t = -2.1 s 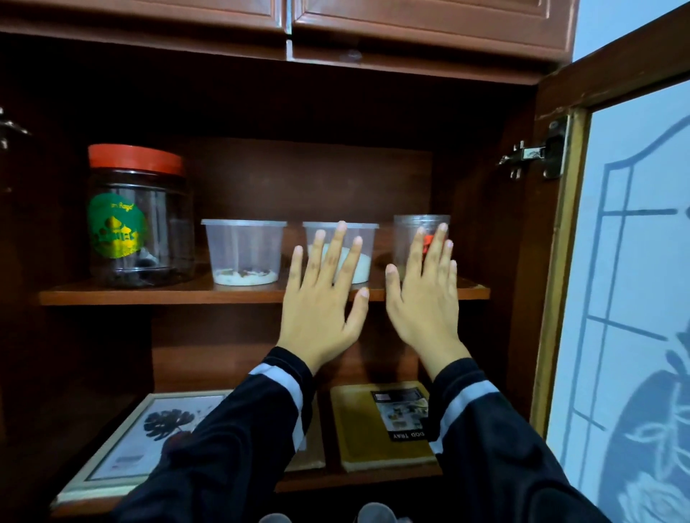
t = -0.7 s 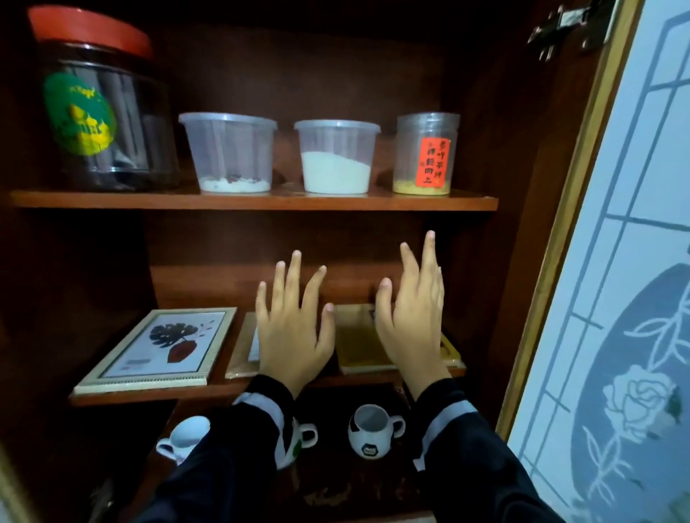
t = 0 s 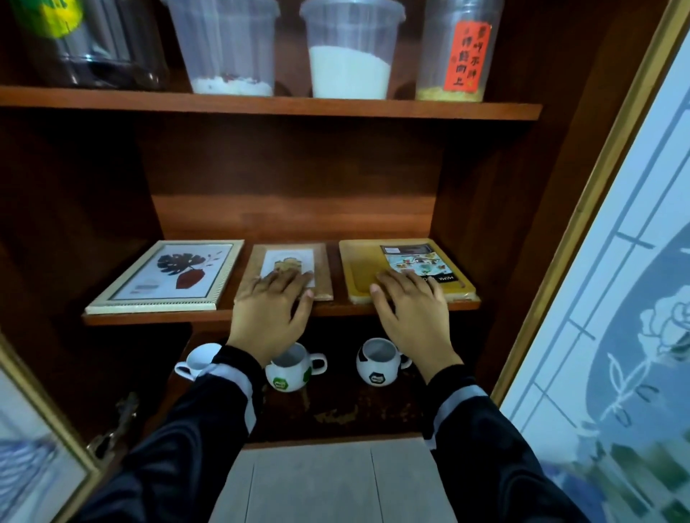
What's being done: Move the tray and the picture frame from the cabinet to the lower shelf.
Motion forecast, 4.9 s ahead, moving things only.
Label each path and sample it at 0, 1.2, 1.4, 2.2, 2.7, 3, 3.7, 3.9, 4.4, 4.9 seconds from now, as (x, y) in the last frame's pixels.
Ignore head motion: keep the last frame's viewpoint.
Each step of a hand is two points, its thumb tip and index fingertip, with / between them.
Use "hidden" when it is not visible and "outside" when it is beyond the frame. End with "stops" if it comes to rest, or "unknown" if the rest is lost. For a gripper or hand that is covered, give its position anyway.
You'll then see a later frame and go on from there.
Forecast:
yellow wooden food tray: (401, 269) (406, 293) (402, 304) (411, 382) outside outside hidden hidden hidden hidden
brown picture frame with yellow cartoon print: (286, 271) (257, 310) (243, 324) (196, 468) outside hidden hidden hidden hidden hidden
left hand: (306, 291)/(305, 278) (267, 345)/(287, 307) (261, 357)/(287, 315) (236, 440)/(270, 386) outside outside unknown
right hand: (377, 286)/(380, 274) (405, 332)/(393, 301) (405, 342)/(391, 310) (416, 427)/(400, 386) outside outside unknown

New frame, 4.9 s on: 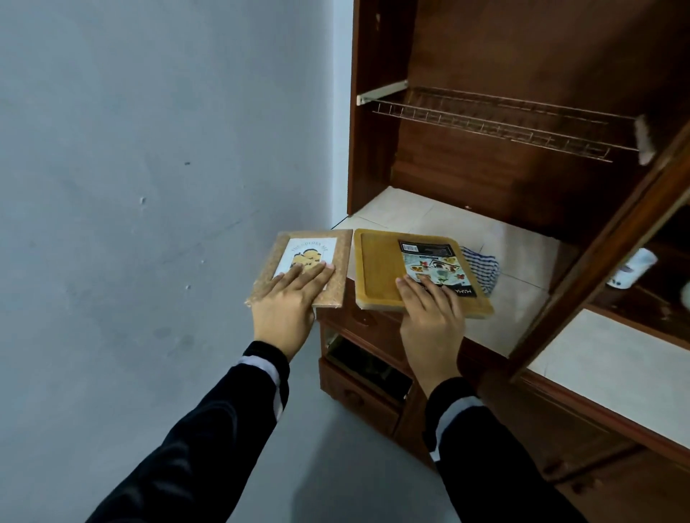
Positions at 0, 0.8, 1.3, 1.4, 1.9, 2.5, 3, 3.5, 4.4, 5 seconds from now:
brown picture frame with yellow cartoon print: (304, 266) (342, 235) (347, 237) (347, 237) (351, 241) (349, 242) (349, 242) (349, 242) (349, 242) hidden
left hand: (310, 294)/(328, 273) (326, 257)/(351, 240) (337, 245)/(354, 243) (339, 244)/(354, 245) (348, 259)/(361, 247) (339, 256)/(362, 243) (351, 257)/(358, 248) (363, 253)/(374, 248) (468, 424)/(486, 414) outside/(684, 517)
right hand: (416, 299)/(406, 278) (399, 271)/(396, 257) (393, 272)/(390, 260) (392, 271)/(390, 263) (376, 276)/(390, 258) (373, 276)/(388, 265) (369, 264)/(393, 260) (386, 270)/(410, 266) (514, 488)/(554, 487) outside

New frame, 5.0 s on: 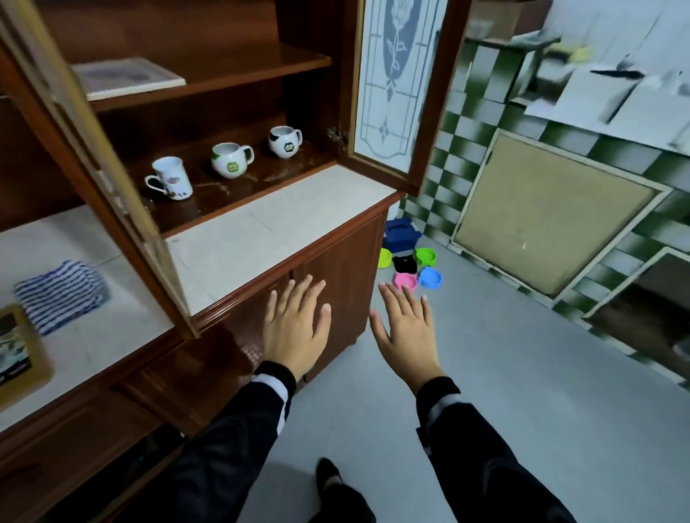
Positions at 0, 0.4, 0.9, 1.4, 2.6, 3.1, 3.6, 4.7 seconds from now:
cream picture frame with leaf and vase print: (124, 78) (124, 78) (124, 78) (124, 78) (124, 78) (159, 69) (168, 71) (232, 112)
left hand: (324, 305)/(320, 285) (305, 222)/(299, 210) (243, 179)/(228, 169) (185, 139)/(157, 123) (149, 135)/(92, 101) (150, 144)/(94, 107) (162, 118)/(125, 99) (199, 169)/(176, 159)
right hand: (374, 309)/(384, 285) (350, 225)/(357, 210) (294, 168)/(297, 156) (232, 125)/(223, 111) (179, 95)/(181, 79) (171, 106)/(174, 89) (191, 94)/(166, 88) (256, 135)/(238, 125)

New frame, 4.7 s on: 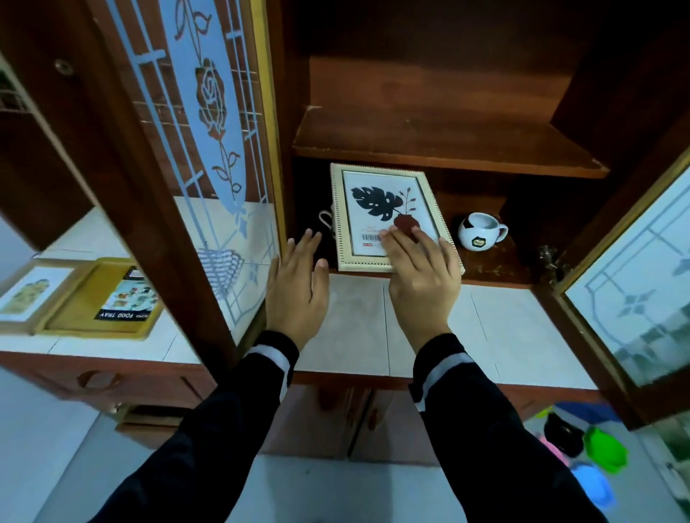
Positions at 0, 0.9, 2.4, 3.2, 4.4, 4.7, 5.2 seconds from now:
cream picture frame with leaf and vase print: (390, 217) (364, 438) (56, 335) (74, 286) (64, 288) stops
left hand: (320, 258)/(316, 232) (268, 504)/(264, 447) outside (4, 289)/(31, 272) (17, 299)/(34, 271) (25, 287)/(47, 264) (113, 270)/(125, 249)
right hand: (408, 248)/(392, 230) (394, 499)/(369, 473) (39, 368)/(27, 349) (57, 306)/(47, 291) outside/(49, 303) (51, 299)/(69, 288) (151, 264)/(181, 255)

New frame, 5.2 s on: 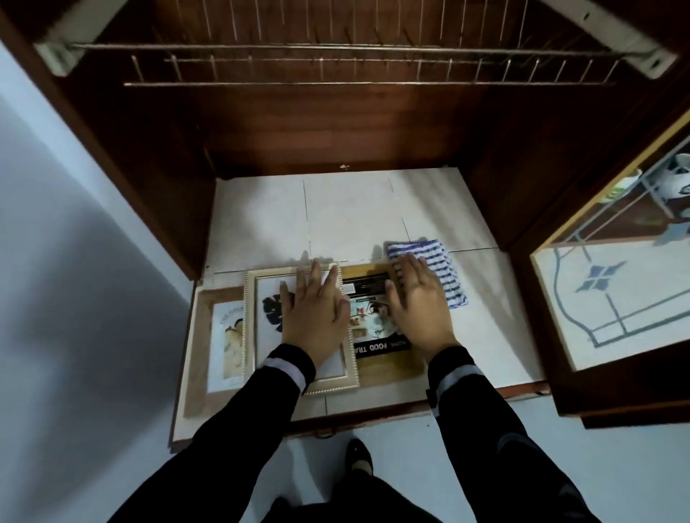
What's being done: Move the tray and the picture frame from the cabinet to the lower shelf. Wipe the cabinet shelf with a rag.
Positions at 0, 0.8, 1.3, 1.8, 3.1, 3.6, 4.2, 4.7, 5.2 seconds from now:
blue and white striped rag: (429, 272) (429, 272) (429, 267) (431, 271) (504, 451) (650, 505) outside outside outside
left hand: (344, 294)/(333, 262) (386, 295)/(364, 274) (387, 294)/(365, 270) (386, 295)/(367, 273) (468, 494)/(457, 447) outside/(606, 499) outside outside outside
right hand: (390, 278)/(402, 258) (408, 283)/(420, 251) (416, 281)/(421, 248) (426, 288)/(425, 265) (525, 494)/(529, 458) outside outside outside outside

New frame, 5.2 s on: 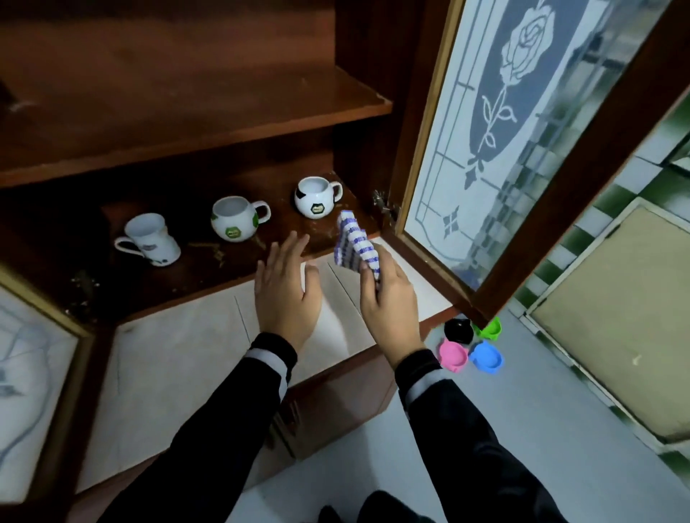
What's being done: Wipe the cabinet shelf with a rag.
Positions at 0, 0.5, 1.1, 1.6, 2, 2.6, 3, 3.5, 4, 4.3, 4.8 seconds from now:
blue and white striped rag: (355, 244) (322, 132) (299, 96) (296, 98) (298, 100) (311, 93) (324, 80) (324, 81) (331, 82) (337, 88) (332, 88)
left hand: (307, 264)/(302, 236) (244, 163)/(233, 134) (235, 107)/(218, 86) (240, 108)/(226, 95) (241, 113)/(229, 96) (267, 99)/(257, 82) (275, 96)/(264, 80) stops
right hand: (364, 266)/(369, 246) (335, 143)/(335, 132) (284, 96)/(287, 79) (281, 100)/(274, 86) (280, 100)/(288, 95) (299, 89)/(297, 75) (311, 76)/(312, 67) (312, 78)/(312, 69) (316, 79)/(320, 70) stops

